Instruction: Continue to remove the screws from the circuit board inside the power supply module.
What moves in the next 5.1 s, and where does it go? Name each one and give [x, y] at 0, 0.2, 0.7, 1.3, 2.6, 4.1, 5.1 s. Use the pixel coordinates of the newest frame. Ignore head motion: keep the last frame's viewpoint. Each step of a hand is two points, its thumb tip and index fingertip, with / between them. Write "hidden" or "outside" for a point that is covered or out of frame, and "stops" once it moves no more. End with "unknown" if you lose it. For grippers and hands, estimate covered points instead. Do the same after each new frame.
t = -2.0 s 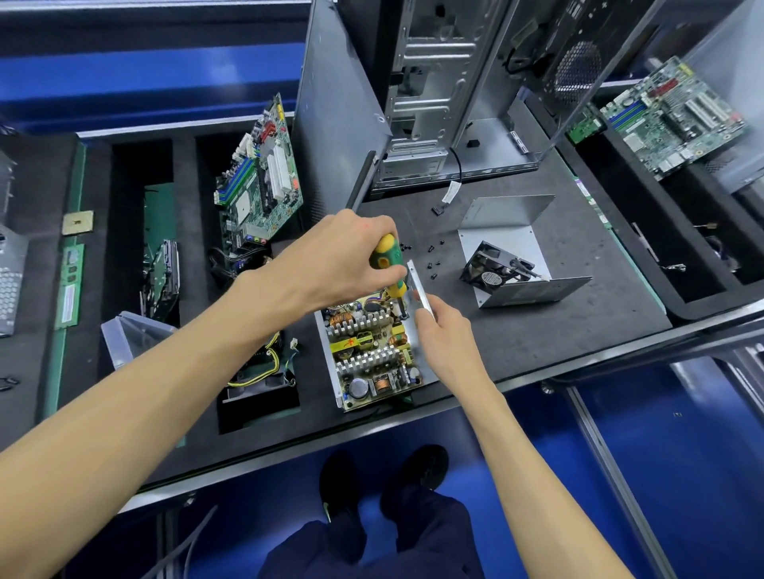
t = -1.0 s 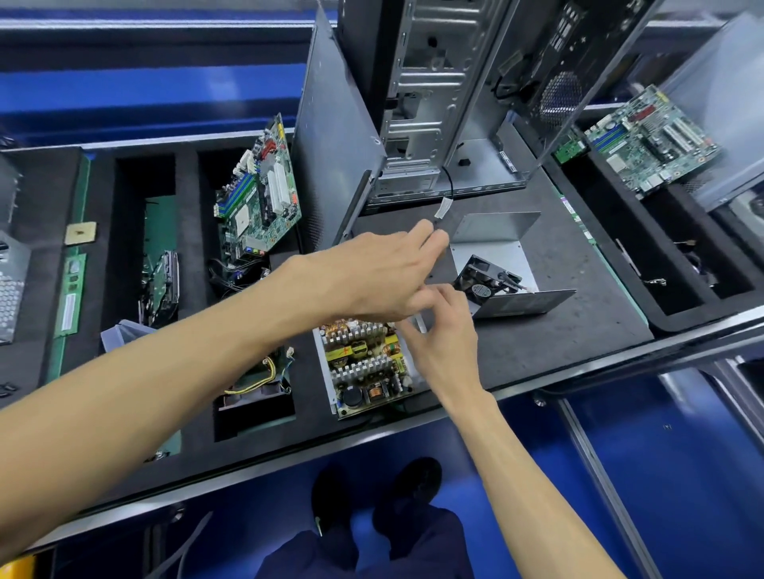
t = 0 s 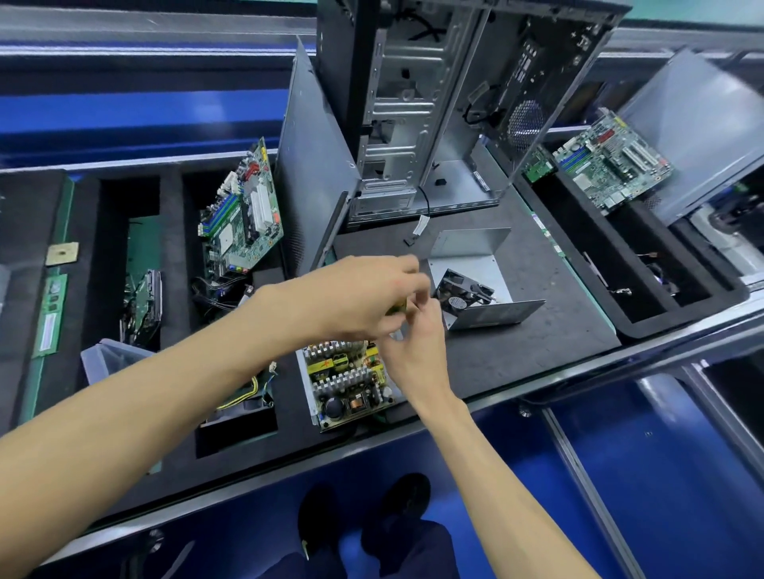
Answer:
green and yellow screwdriver: [395, 309] [382, 319] [373, 304] [381, 301] [390, 295] [449, 284] [461, 280]
left hand: [410, 314]/[417, 300] [421, 277]/[387, 277] [399, 265]/[361, 264] [398, 292]/[398, 271] [409, 294]/[407, 283] [378, 325]/[367, 298] [374, 326]/[374, 329]
right hand: [374, 323]/[384, 303] [357, 322]/[385, 306] [353, 307]/[371, 302] [371, 309]/[375, 288] [366, 314]/[376, 303] [439, 294]/[436, 275] [444, 263]/[435, 269]

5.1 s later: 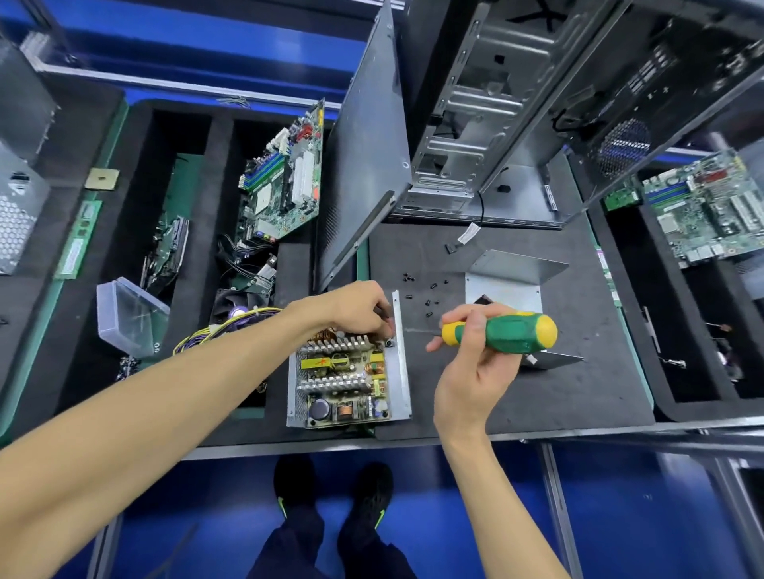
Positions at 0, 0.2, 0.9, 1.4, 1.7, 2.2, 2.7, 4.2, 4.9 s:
green and yellow screwdriver: [495, 332] [454, 324] [407, 304] [402, 303] [400, 306] [431, 283] [389, 271] [394, 274] [395, 274]
left hand: [389, 332]/[388, 337] [386, 332]/[386, 339] [383, 322]/[375, 322] [386, 327]/[377, 329] [384, 323]/[375, 319] [353, 309]/[384, 318] [366, 367]/[392, 350] [366, 369]/[397, 342] [367, 371]/[397, 343]
right hand: [480, 306]/[468, 310] [432, 309]/[429, 313] [389, 310]/[408, 315] [386, 311]/[406, 317] [384, 325]/[399, 306] [412, 294]/[412, 279] [378, 270]/[387, 271] [382, 272]/[394, 274] [380, 273]/[392, 276]

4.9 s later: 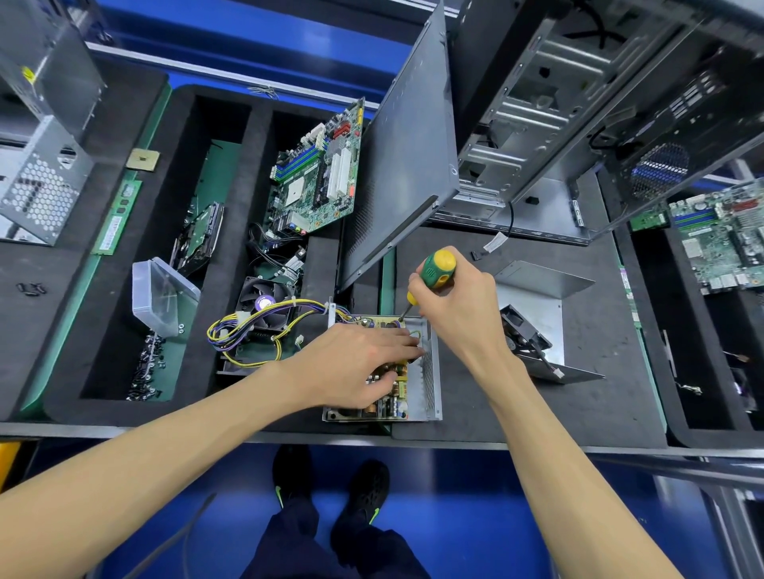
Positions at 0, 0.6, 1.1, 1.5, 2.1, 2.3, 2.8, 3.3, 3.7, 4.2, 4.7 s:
green and yellow screwdriver: [430, 277] [430, 283] [423, 286] [421, 296] [423, 294] [421, 303] [422, 295] [426, 294] [427, 286] [435, 286] [467, 275]
left hand: [393, 370]/[422, 345] [391, 369]/[422, 345] [390, 370]/[422, 347] [391, 372]/[420, 348] [392, 370]/[423, 345] [392, 370]/[423, 345] [392, 373]/[421, 347] [392, 372]/[422, 347] [391, 370]/[423, 348] [370, 293]/[390, 295] [405, 311]/[413, 313]
right hand: [415, 275]/[426, 279] [421, 275]/[434, 259] [407, 279]/[413, 233] [417, 255]/[426, 247] [419, 269]/[419, 245] [423, 257]/[426, 258] [416, 263]/[418, 257] [425, 265]/[421, 256] [416, 272]/[403, 250] [424, 290]/[429, 245] [453, 281]/[469, 231]

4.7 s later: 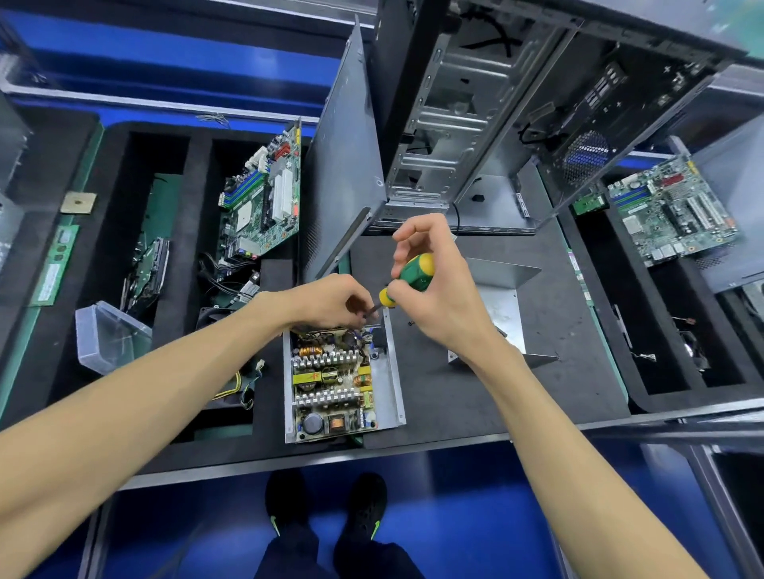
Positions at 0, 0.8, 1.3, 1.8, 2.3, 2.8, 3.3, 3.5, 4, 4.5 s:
green and yellow screwdriver: [406, 281] [445, 297] [443, 289] [393, 279] [416, 320] [425, 375] [392, 377] stops
left hand: [363, 321]/[371, 323] [391, 293]/[388, 299] [348, 299]/[359, 308] [302, 324]/[303, 329] [358, 415]/[348, 358] [337, 440]/[329, 380] [338, 417]/[332, 360] stops
right hand: [396, 287]/[399, 239] [433, 297]/[434, 270] [440, 270]/[452, 256] [386, 264]/[405, 242] [398, 293]/[413, 289] [407, 361]/[422, 352] [370, 370]/[389, 361] [371, 372]/[387, 366] [371, 373]/[388, 365] [373, 353]/[408, 359]

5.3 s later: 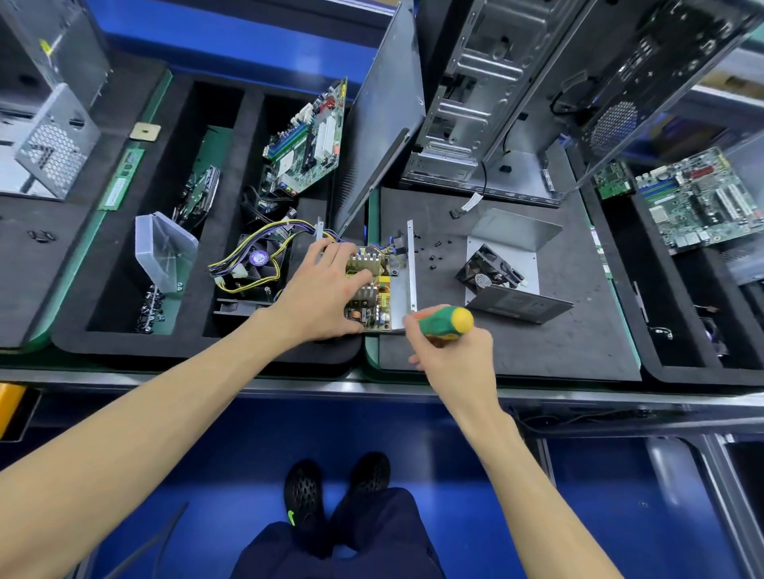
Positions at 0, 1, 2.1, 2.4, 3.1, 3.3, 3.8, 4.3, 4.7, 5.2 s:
green and yellow screwdriver: [437, 322] [432, 316] [415, 289] [407, 273] [410, 274] [411, 280] [413, 276] [408, 274] [410, 276] [416, 277]
left hand: [360, 330]/[357, 283] [359, 330]/[356, 284] [411, 302]/[428, 283] [444, 267]/[411, 238] [438, 267]/[398, 241] [423, 290]/[434, 265] [414, 278]/[412, 261] [440, 260]/[396, 240] [445, 265]/[393, 246] [420, 285]/[435, 257]
right hand: [408, 318]/[412, 326] [404, 309]/[427, 326] [387, 311]/[407, 311] [387, 292]/[391, 279] [385, 298]/[401, 278] [400, 298]/[410, 261] [380, 295]/[401, 272] [376, 297]/[392, 281] [379, 295]/[391, 280] [397, 292]/[403, 268]

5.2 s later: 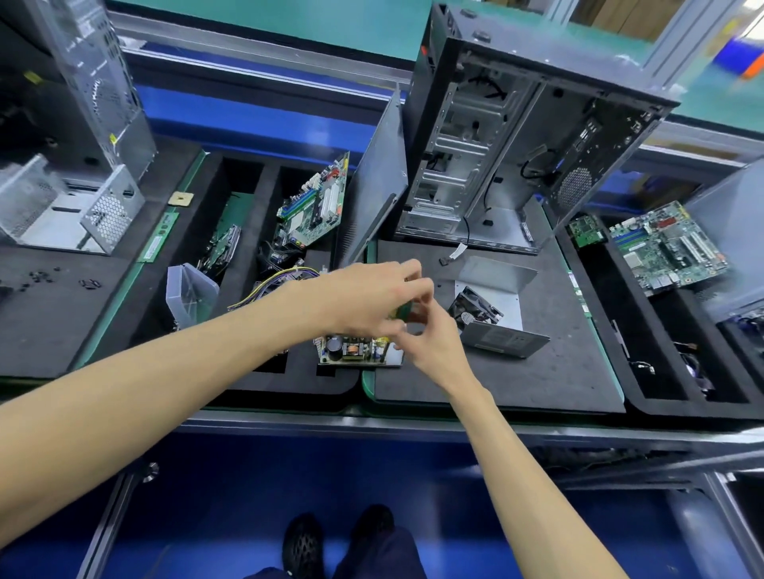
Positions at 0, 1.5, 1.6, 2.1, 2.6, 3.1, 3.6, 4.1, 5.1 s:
green and yellow screwdriver: [403, 312] [472, 248] [483, 245] [505, 254] [484, 261] [403, 243] [351, 309] [350, 323] [341, 326]
left hand: [406, 318]/[418, 294] [405, 267]/[411, 296] [415, 267]/[401, 282] [433, 278]/[424, 287] [432, 291]/[434, 290] [342, 273]/[342, 271] [325, 334]/[322, 355] stops
right hand: [388, 326]/[393, 305] [458, 243]/[461, 239] [471, 239]/[474, 235] [492, 251]/[497, 246] [471, 263]/[474, 256] [393, 231]/[397, 246] [332, 310]/[342, 319] [331, 325]/[343, 328] [324, 328]/[337, 329]

